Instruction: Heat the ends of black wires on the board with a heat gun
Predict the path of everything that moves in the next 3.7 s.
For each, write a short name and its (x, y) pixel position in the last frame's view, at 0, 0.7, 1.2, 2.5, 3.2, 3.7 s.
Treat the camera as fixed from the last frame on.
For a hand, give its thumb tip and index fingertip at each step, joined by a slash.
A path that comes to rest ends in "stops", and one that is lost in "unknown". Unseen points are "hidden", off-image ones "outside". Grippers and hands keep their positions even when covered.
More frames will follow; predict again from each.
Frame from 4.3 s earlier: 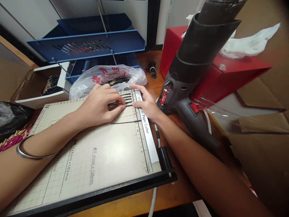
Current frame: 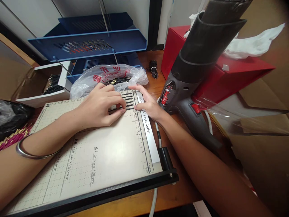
dark gray heat gun: (193, 73) (193, 73) (193, 73) (193, 73) (185, 77) (186, 77)
left hand: (124, 109)/(122, 112) (125, 109)/(123, 111) (125, 108)/(124, 111) (123, 95)/(119, 99) (100, 78)/(101, 87) (108, 85)/(107, 92)
right hand: (135, 109)/(128, 90) (135, 109)/(127, 90) (134, 109)/(127, 90) (134, 98)/(131, 86) (188, 122)/(194, 102) (184, 123)/(193, 102)

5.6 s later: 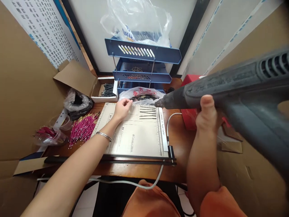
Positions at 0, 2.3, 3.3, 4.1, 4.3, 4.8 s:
dark gray heat gun: (235, 87) hidden (206, 68) (209, 72) (205, 72) (203, 75)
left hand: (132, 101)/(130, 105) (134, 93)/(124, 103) (130, 90)/(123, 101) (129, 91)/(124, 101) (129, 92)/(124, 100) (129, 94)/(125, 103)

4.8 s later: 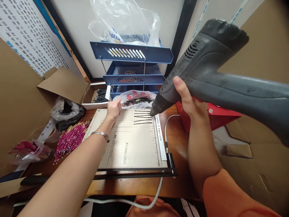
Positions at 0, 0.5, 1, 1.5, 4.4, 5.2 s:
dark gray heat gun: (196, 71) (196, 71) (196, 73) (200, 73) (201, 71) (204, 72)
left hand: (121, 98)/(116, 107) (125, 124)/(114, 140) (130, 141)/(117, 157) (132, 143)/(119, 159) (137, 111)/(137, 104) (141, 115)/(143, 110)
right hand: (176, 78)/(175, 72) (176, 80)/(177, 69) (176, 78)/(174, 71) (183, 75)/(183, 64) (181, 75)/(186, 65) (181, 77)/(183, 63)

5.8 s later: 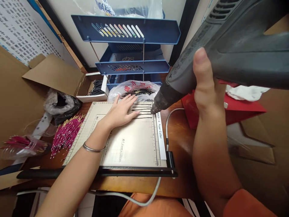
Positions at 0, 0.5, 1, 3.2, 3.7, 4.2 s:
dark gray heat gun: (221, 48) (226, 43) (229, 46) (217, 44) (226, 42) (198, 52)
bunch of short black wires: (142, 110) (145, 112) (145, 113) (143, 122) (140, 124) (140, 124)
left hand: (139, 111)/(138, 97) (147, 120)/(143, 106) (143, 113)/(141, 101) (142, 125)/(140, 112) (126, 132)/(126, 121) (111, 134)/(111, 147)
right hand: (199, 53)/(201, 37) (201, 54)/(203, 37) (189, 61)/(200, 34) (186, 60)/(189, 49) (186, 57)/(186, 42) (185, 73)/(186, 57)

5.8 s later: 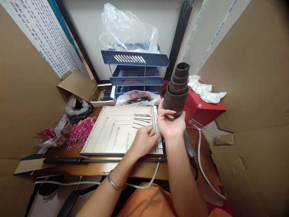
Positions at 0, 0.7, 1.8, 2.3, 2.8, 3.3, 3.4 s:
dark gray heat gun: (175, 102) (185, 105) (182, 104) stops
bunch of short black wires: (142, 120) (143, 121) (148, 128) (148, 131) stops
left hand: (161, 130)/(148, 136) (141, 117)/(141, 116) (151, 143)/(145, 140) (152, 149)/(145, 143) (149, 144)/(145, 143) (148, 142)/(142, 140) (148, 140)/(141, 139)
right hand: (182, 110)/(169, 101) (183, 113)/(177, 101) (155, 131)/(148, 123) (153, 130)/(144, 123) (151, 130)/(141, 121) (152, 130)/(144, 123) (153, 129)/(147, 123)

